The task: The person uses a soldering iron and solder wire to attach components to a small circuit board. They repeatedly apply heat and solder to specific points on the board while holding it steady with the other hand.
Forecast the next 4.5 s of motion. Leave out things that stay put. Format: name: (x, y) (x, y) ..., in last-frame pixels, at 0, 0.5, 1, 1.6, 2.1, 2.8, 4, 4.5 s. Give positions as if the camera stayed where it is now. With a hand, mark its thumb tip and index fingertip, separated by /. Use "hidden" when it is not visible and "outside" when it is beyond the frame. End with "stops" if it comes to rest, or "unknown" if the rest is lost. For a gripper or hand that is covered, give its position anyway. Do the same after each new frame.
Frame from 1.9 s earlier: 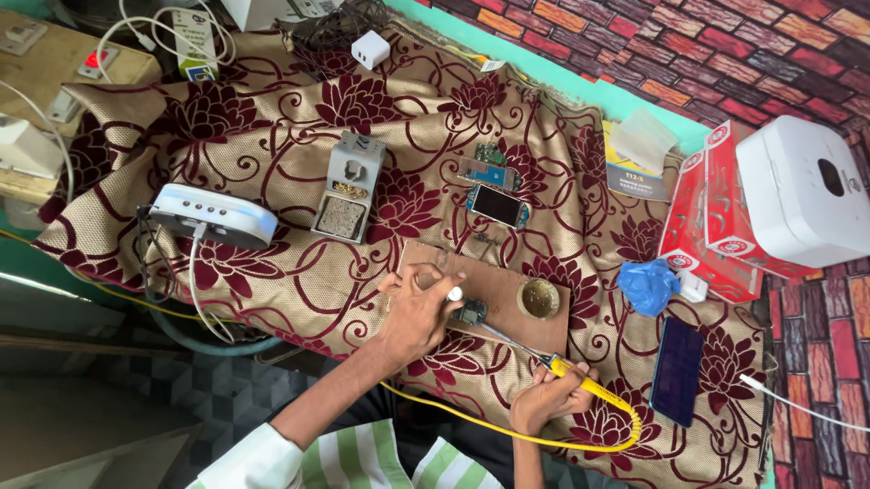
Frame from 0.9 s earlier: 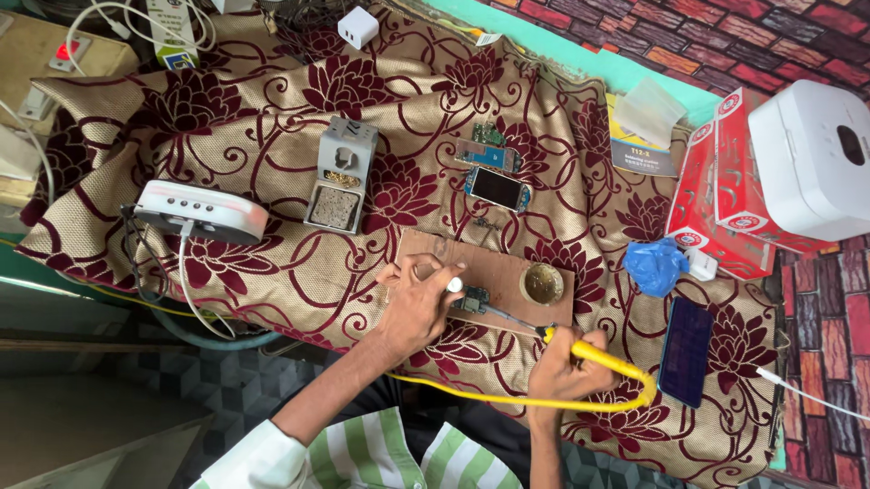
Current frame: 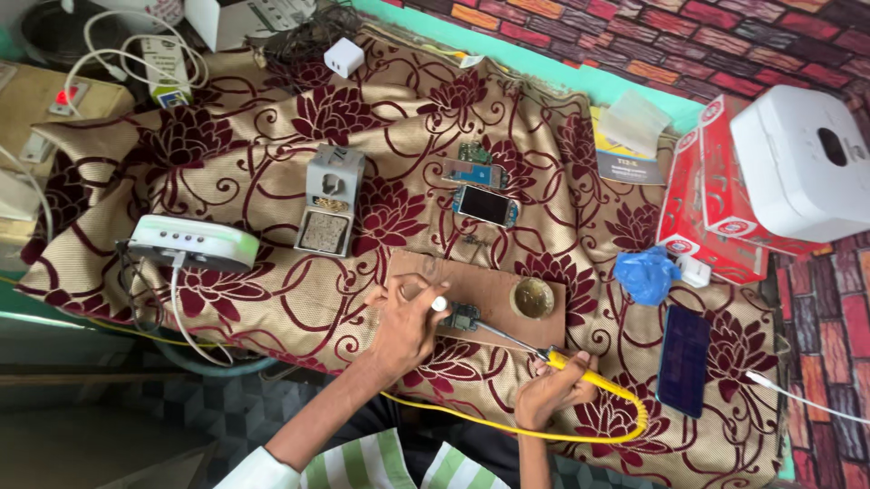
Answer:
right hand: (583, 355)/(575, 346) (576, 355)/(581, 348) (583, 358)/(575, 357) (584, 359)/(578, 350) (586, 363)/(586, 355) (591, 361)/(568, 372) (586, 361)/(588, 355) (585, 363)/(583, 359)

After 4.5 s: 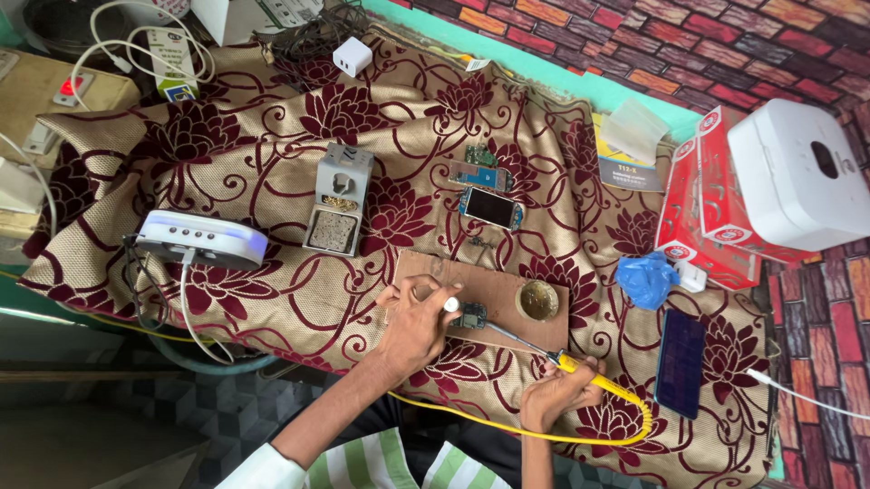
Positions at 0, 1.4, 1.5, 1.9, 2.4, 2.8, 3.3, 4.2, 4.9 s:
yellow soldering iron: (567, 363) (601, 361) (596, 359) (593, 353) (589, 356) (591, 352) (601, 361) (572, 372) (568, 369)
right hand: (587, 363)/(585, 359) (622, 385)/(608, 374) (625, 379)/(606, 373) (625, 360)/(605, 373) (623, 363)/(602, 366) (623, 357)/(601, 367) (636, 373)/(611, 373) (613, 374)/(579, 376) (598, 365)/(575, 371)

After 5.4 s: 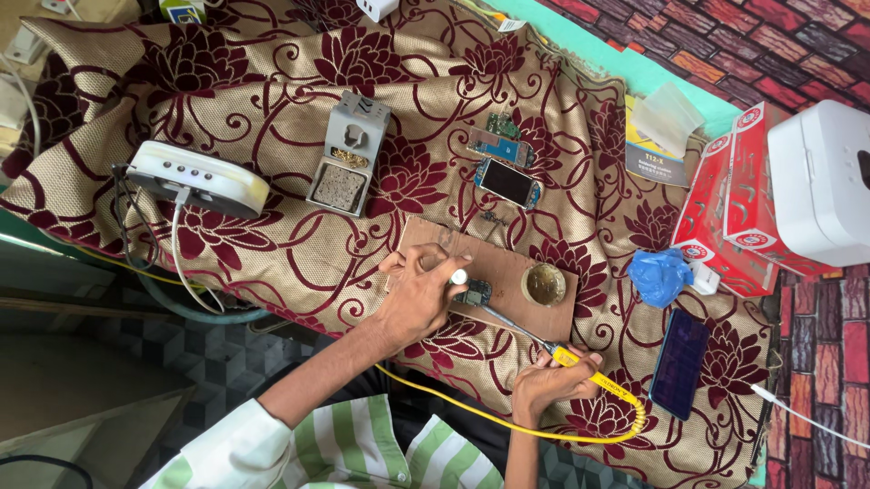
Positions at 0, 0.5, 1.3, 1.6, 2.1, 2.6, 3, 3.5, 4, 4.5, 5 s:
yellow soldering iron: (563, 356) (568, 358) (564, 354) (561, 350) (547, 339) (539, 330) (575, 334) (560, 327) (553, 366) stops
right hand: (589, 357)/(571, 358) (599, 358)/(575, 359) (588, 353)/(570, 357) (594, 351)/(567, 356) (583, 335)/(563, 362) (558, 313)/(544, 341) (619, 332)/(586, 352) (595, 324)/(565, 348) (596, 373)/(556, 369) (593, 360)/(560, 362) (586, 364)/(555, 364)

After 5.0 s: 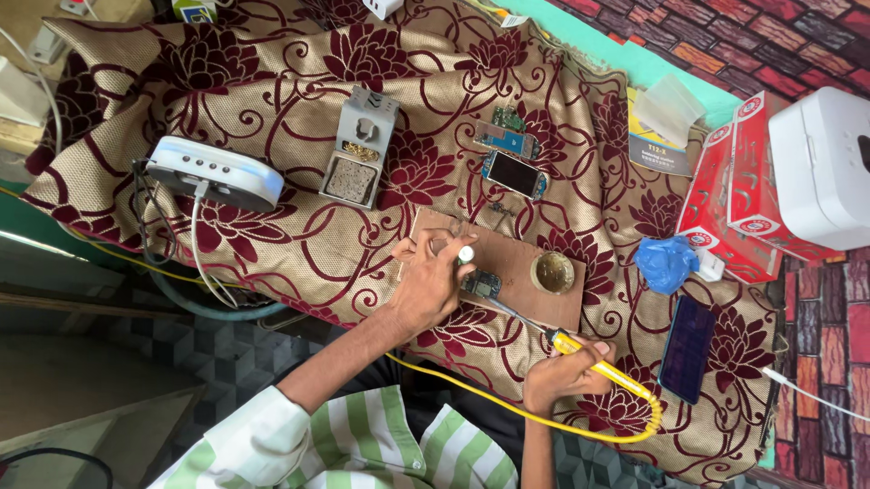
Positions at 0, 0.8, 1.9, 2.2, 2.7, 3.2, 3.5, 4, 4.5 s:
right hand: (599, 344)/(569, 347) (613, 343)/(573, 343) (584, 333)/(566, 348) (589, 343)/(575, 355) (596, 339)/(581, 342) stops

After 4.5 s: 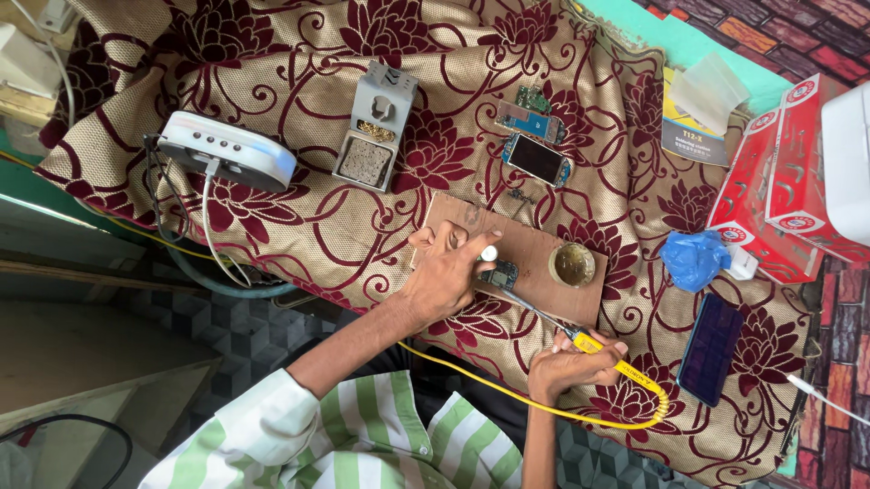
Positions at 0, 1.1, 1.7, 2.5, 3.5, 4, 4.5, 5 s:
green and white screwdriver: (488, 255) (486, 255) (479, 251) (473, 245) (469, 237) (490, 246) (466, 222) (460, 221)
small blue circuit board: (499, 273) (498, 273) (497, 267) (508, 271) (523, 287) stops
left hand: (484, 268)/(499, 234) (479, 267)/(496, 236) (466, 273)/(491, 227) (459, 269)/(484, 224) (456, 268)/(474, 226) (461, 256)/(498, 261) (434, 236)/(467, 245) (451, 331)/(471, 309)
right hand: (617, 344)/(591, 345) (608, 341)/(591, 344) (632, 343)/(590, 343) (636, 345)/(599, 340) (621, 336)/(584, 331) (622, 333)/(589, 328) (626, 336)/(592, 334) (630, 339)/(588, 332)

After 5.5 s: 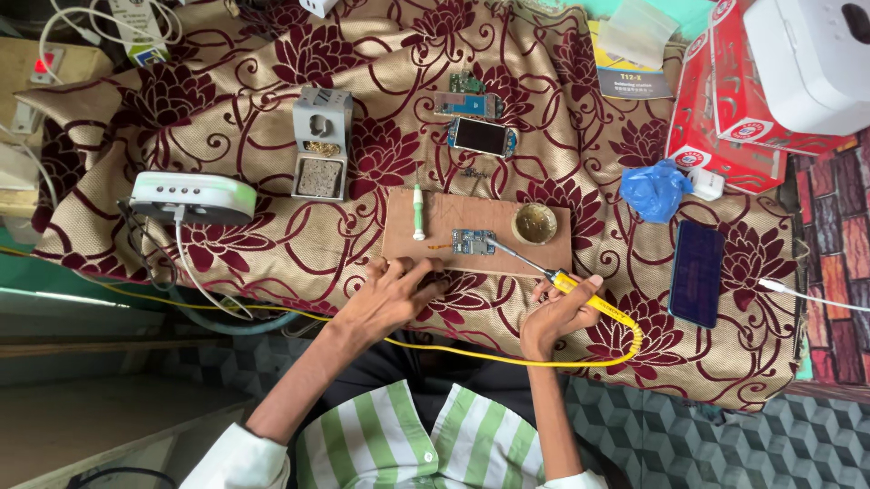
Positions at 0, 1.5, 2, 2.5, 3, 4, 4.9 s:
yellow soldering iron: (564, 283) (582, 285) (583, 286) (589, 289) (580, 290) (560, 269) (562, 282)
green and white screwdriver: (417, 213) (417, 213) (417, 213) (417, 213) (417, 213) (403, 244) (436, 225)
left hand: (414, 301)/(443, 283) (436, 253)/(467, 237) (460, 273)/(451, 240) (454, 309)/(432, 259) (431, 271)/(422, 242) (397, 228)/(401, 237) (436, 226)/(443, 210)
right hand: (597, 279)/(563, 289) (621, 284)/(594, 288) (617, 289)/(591, 292) (627, 293)/(602, 295) (619, 290)/(583, 293) (569, 287)/(569, 264) (592, 277)/(572, 280)

